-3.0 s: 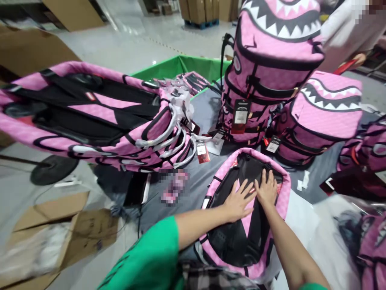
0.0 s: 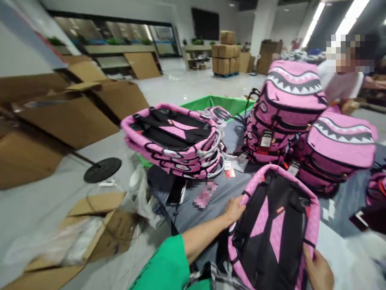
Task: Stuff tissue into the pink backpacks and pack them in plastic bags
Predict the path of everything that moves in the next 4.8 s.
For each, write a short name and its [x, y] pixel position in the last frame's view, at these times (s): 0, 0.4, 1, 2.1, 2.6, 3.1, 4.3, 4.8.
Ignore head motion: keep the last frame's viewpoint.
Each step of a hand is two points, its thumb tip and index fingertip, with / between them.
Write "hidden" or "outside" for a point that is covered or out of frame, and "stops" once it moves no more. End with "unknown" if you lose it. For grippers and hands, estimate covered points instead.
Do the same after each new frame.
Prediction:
pink and black shark backpack: [274, 230] [211, 97] hidden [163, 124] stops
pink and black shark backpack: [293, 93] [293, 93] [293, 93] [293, 93] [282, 86] outside hidden hidden
left hand: [240, 203]/[243, 202] [141, 138]/[140, 134] unknown

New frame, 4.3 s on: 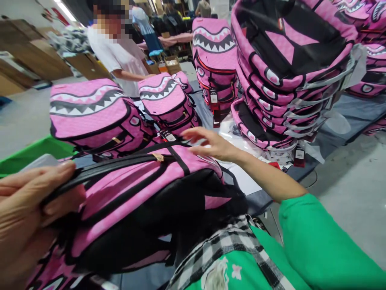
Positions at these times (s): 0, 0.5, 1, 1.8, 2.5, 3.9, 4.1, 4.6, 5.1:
pink and black shark backpack: hidden hidden [149, 196] [149, 196] [149, 196] [155, 196] [157, 202] [164, 208] [164, 212]
white tissue sheet: hidden [243, 176] [245, 178] [204, 209] [121, 167] [129, 212] [138, 217] [167, 215] [157, 222]
right hand: [194, 153]/[190, 148] [242, 187]/[243, 188] [245, 172]/[250, 177] [202, 227]/[203, 200] [86, 131]/[117, 124] [119, 183]/[125, 174] [139, 177]/[118, 156] [141, 183]/[163, 170] [108, 186]/[140, 197]

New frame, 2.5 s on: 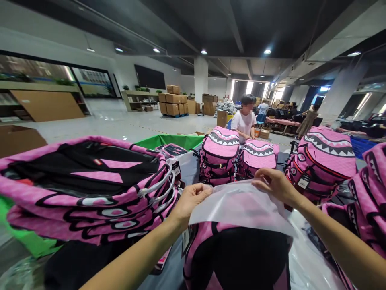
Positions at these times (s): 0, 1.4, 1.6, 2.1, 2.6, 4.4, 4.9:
pink and black shark backpack: [238, 246] [245, 255] [245, 264] [241, 275] [244, 284] [246, 284] [240, 286]
white tissue sheet: [241, 208] [259, 271] outside outside outside outside outside
left hand: [219, 187]/[212, 194] [242, 247]/[232, 246] [232, 287]/[228, 288] unknown
right hand: [252, 181]/[257, 180] [282, 249]/[268, 233] [304, 263]/[285, 225] [286, 258]/[289, 253] [295, 258]/[276, 269] outside/[302, 282] outside/[285, 287]

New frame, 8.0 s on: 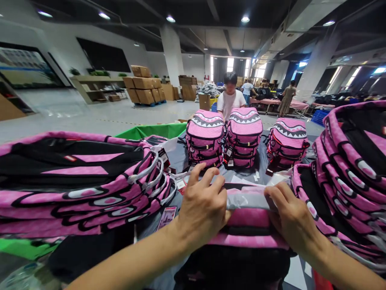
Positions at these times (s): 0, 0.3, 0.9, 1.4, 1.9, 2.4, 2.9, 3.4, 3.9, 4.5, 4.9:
pink and black shark backpack: [241, 238] [243, 244] [241, 243] [236, 257] [232, 259] [235, 256] [230, 240] [233, 238] [243, 221] [232, 217] [232, 217]
white tissue sheet: [247, 199] [252, 245] [244, 237] [234, 238] [239, 237] [247, 226] [247, 245] [242, 235] [254, 197] [234, 186] [234, 187]
left hand: [224, 201]/[223, 203] [210, 234]/[218, 231] [204, 231]/[214, 231] [229, 218]/[225, 245] [237, 217]/[231, 223] [246, 207]/[246, 211] [226, 236]/[226, 230] [219, 238]/[219, 241] [217, 202]/[231, 192] [212, 200]/[229, 192] [215, 194]/[213, 206]
right hand: [274, 206]/[265, 205] [267, 242]/[256, 219] [244, 220]/[242, 220] [258, 214]/[260, 221] [250, 215]/[265, 223] [274, 239]/[277, 227] [261, 274]/[291, 249] [273, 246]/[283, 261] [269, 217]/[274, 211] [242, 186]/[234, 175] [253, 191]/[243, 181]

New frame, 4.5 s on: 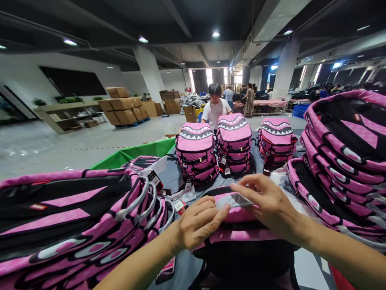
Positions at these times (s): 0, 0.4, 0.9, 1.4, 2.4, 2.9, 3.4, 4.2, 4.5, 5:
pink and black shark backpack: [241, 238] [243, 237] [241, 243] [243, 258] hidden hidden [238, 242] [238, 260] [235, 262] [227, 248]
white tissue sheet: [236, 201] [238, 202] [237, 212] [229, 234] hidden hidden [235, 199] [249, 215] [245, 210] [235, 199]
piece of clear tape: hidden hidden hidden hidden hidden outside [316, 250] [274, 206] hidden hidden
left hand: [216, 222]/[233, 210] [217, 213]/[218, 227] [235, 170]/[235, 174] [268, 205]/[280, 240] unknown
right hand: [245, 200]/[234, 190] [257, 202]/[245, 195] [278, 215]/[261, 203] [272, 216]/[259, 201] outside outside [314, 241]/[310, 253] [273, 208]/[270, 220] [258, 205]/[265, 217] [249, 199]/[256, 208]

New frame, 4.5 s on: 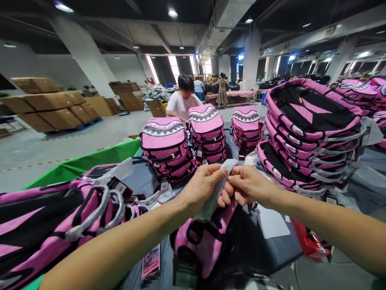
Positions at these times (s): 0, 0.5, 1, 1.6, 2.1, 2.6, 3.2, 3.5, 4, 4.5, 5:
pink and black shark backpack: [211, 234] [205, 226] [207, 218] [185, 202] [183, 195] [181, 185] stops
white tissue sheet: [217, 189] [209, 183] [203, 184] hidden hidden [165, 164] stops
small white tissue sheet: [273, 222] [273, 222] [273, 222] [273, 222] [273, 222] [267, 211] [259, 217] [239, 214] [220, 226] [180, 244] [184, 223]
left hand: [237, 168]/[231, 179] [223, 167]/[223, 173] [202, 173]/[211, 181] unknown
right hand: [220, 179]/[229, 188] [213, 176]/[222, 183] [234, 188]/[229, 176] [201, 186]/[197, 168] [251, 215]/[250, 215] [264, 215]/[269, 221] [265, 208]/[258, 211] [246, 205]/[246, 207] [221, 208]/[227, 210] [185, 190]/[192, 192] [183, 180]/[189, 181]

